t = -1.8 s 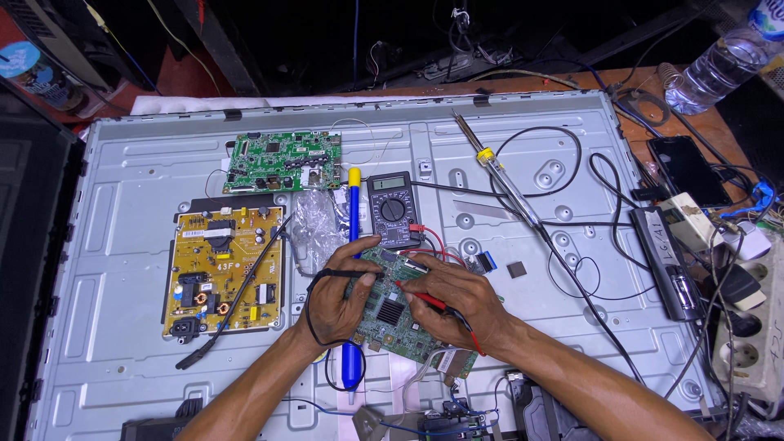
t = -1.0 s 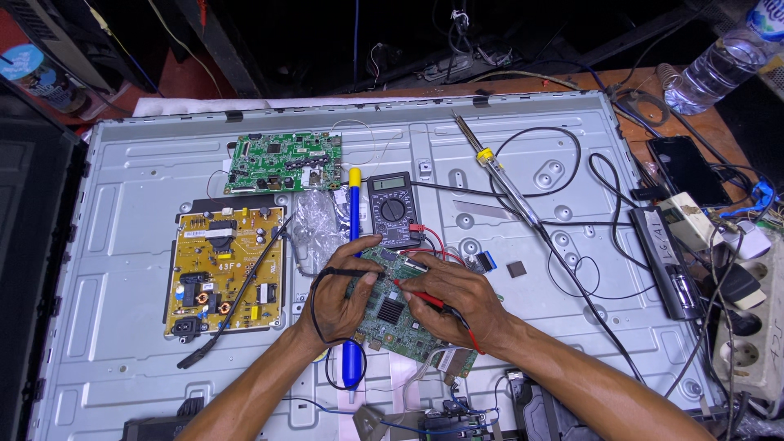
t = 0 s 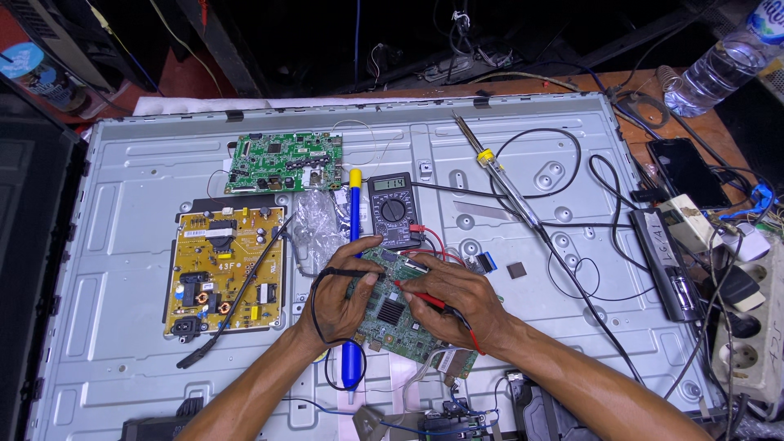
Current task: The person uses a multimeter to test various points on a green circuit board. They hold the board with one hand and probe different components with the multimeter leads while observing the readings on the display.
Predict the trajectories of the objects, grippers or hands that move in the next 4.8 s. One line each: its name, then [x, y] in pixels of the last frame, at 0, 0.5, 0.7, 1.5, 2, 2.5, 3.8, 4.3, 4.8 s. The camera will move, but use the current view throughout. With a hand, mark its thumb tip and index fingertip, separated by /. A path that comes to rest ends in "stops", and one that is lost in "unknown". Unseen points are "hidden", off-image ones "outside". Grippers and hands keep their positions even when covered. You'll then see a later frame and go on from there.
left hand: [372, 275]/[383, 275] [371, 274]/[383, 274] [371, 274]/[383, 274] [371, 274]/[383, 274] [372, 275]/[384, 275] [370, 274]/[380, 276] [382, 288]/[387, 278] stops

